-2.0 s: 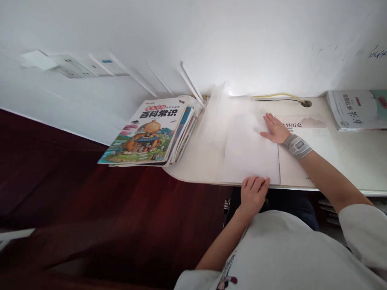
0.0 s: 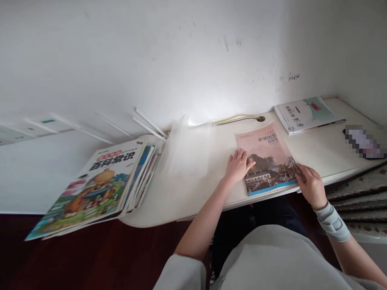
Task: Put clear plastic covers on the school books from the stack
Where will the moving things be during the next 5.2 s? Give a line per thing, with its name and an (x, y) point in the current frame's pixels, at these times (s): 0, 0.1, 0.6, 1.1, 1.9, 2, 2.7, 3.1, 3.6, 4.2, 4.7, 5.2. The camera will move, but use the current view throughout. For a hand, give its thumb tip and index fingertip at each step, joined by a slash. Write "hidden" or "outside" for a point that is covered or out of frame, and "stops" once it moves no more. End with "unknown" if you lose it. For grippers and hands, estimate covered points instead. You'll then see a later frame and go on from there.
pink world history book: (266, 159) (267, 160) (266, 164) (260, 181) (256, 170) (257, 171) (257, 170) (260, 170) (260, 172) (256, 171) (254, 170) (258, 169)
clear plastic book cover: (265, 159) (266, 160) (266, 164) (258, 181) (254, 170) (255, 171) (256, 170) (259, 170) (258, 172) (255, 171) (253, 170) (257, 170)
left hand: (253, 161)/(248, 154) (251, 157)/(248, 154) (241, 145)/(235, 143) (235, 147)/(230, 151) (218, 149)/(218, 145) (225, 150)/(223, 143) (245, 155)/(242, 148) (241, 156)/(235, 149) (252, 155)/(248, 145) (228, 156)/(222, 150) (221, 150)/(212, 144) (223, 148)/(221, 146)
right hand: (299, 174)/(298, 162) (300, 172)/(297, 163) (301, 161)/(294, 157) (296, 156)/(299, 160) (275, 136)/(275, 135) (276, 137)/(275, 136) (243, 147)/(245, 142) (265, 151)/(268, 142) (248, 150)/(249, 146) (262, 150)/(264, 141) (259, 150)/(260, 141) (254, 144)/(254, 140)

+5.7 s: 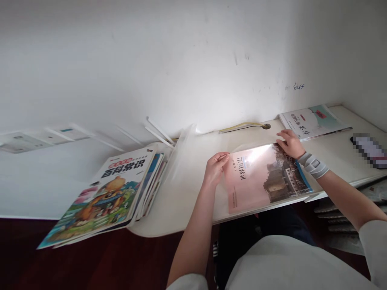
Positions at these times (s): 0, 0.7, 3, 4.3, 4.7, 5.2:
pink world history book: (266, 177) (266, 176) (293, 184) (309, 120) stops
clear plastic book cover: (265, 177) (265, 176) (293, 184) (309, 120) stops
clear plastic book cover: hidden hidden hidden (192, 157) (194, 159) (206, 153)
left hand: (230, 157)/(228, 155) (229, 154)/(228, 160) (262, 167)/(263, 171) (249, 189)/(253, 184) (215, 169)/(210, 165) (221, 159)/(225, 164)
right hand: (278, 139)/(277, 134) (285, 140)/(287, 143) (307, 201)/(304, 193) (307, 133)/(307, 129) (265, 160)/(264, 152) (257, 173)/(257, 156)

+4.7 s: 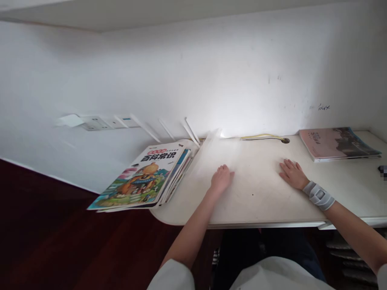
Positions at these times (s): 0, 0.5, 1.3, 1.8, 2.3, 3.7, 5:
encyclopedia book with cartoon pumpkin house: (142, 176) (142, 176) (142, 176) (142, 176) (143, 178) (242, 172) (243, 171)
clear plastic book cover: (216, 160) (230, 156) (259, 170) (253, 177) (271, 172) stops
left hand: (232, 172)/(228, 168) (241, 164)/(243, 169) (221, 184)/(220, 179) (206, 179)/(203, 171) (169, 182)/(163, 179) (227, 179)/(224, 168) (224, 183)/(220, 167)
right hand: (281, 173)/(280, 165) (272, 184)/(273, 167) (306, 192)/(293, 184) (297, 206)/(294, 188) (299, 206)/(295, 191) (297, 199)/(293, 190) (298, 200)/(293, 190)

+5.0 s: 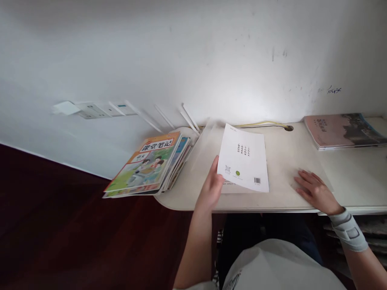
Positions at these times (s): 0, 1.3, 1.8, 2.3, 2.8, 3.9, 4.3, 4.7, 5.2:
encyclopedia book with cartoon pumpkin house: (243, 160) (261, 163) (262, 166) (262, 162) (266, 168) (268, 162) (265, 166) stops
clear plastic book cover: (269, 161) (259, 163) (259, 165) (257, 162) (266, 164) (262, 162) stops
left hand: (223, 171)/(220, 155) (297, 180)/(298, 170) (301, 188)/(303, 180) (297, 165)/(295, 163) (280, 135)/(279, 135) (278, 194)/(283, 175) (273, 191)/(285, 181) (276, 190)/(285, 184) (281, 191)/(290, 186)
right hand: (299, 189)/(295, 179) (313, 178)/(307, 170) (304, 180)/(305, 170) (305, 186)/(298, 177) (303, 185)/(298, 178) (300, 186)/(297, 179) (307, 184)/(308, 174) stops

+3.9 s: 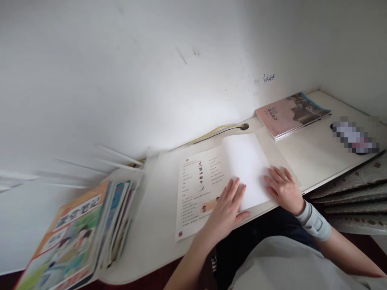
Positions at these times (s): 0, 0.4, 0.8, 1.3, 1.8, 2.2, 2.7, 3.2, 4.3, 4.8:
encyclopedia book with cartoon pumpkin house: (223, 181) (227, 182) (228, 180) (230, 180) (232, 177) (232, 181) (233, 179) (237, 179) stops
clear plastic book cover: (223, 179) (222, 181) (222, 181) (223, 180) (224, 179) (226, 182) (227, 181) (229, 180) (231, 178) (228, 180)
left hand: (247, 207)/(246, 184) (244, 203)/(252, 188) (246, 202)/(254, 190) (252, 200)/(260, 190) (247, 201)/(250, 184) (242, 209)/(250, 190) (247, 204)/(258, 190) (254, 201)/(261, 188) (184, 196)/(187, 200) (183, 198)/(183, 204)
right hand: (268, 186)/(265, 179) (274, 180)/(274, 169) (275, 182)/(273, 171) (274, 182)/(273, 171) (275, 181)/(273, 171) (276, 179)/(275, 166) (277, 180)/(276, 167) (277, 180)/(276, 167) (251, 214)/(244, 202) (250, 214)/(242, 203)

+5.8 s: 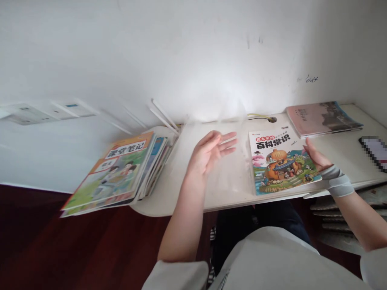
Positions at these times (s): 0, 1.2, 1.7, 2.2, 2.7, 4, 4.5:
encyclopedia book with cartoon pumpkin house: (282, 161) (277, 162) (278, 162) (279, 162) (279, 159) (268, 162) (269, 161)
clear plastic book cover: (230, 149) (226, 158) stops
left hand: (220, 135)/(217, 142) (251, 173)/(250, 164) (253, 174)/(252, 165) (252, 174)/(252, 165) (253, 175)/(252, 166) (243, 193)/(243, 183) (242, 194)/(244, 185)
right hand: (300, 144)/(291, 152) (250, 161)/(246, 154) (292, 154)/(296, 148) (294, 159)/(298, 149) (264, 170)/(261, 151) (240, 161)/(237, 152) (248, 146)/(248, 131)

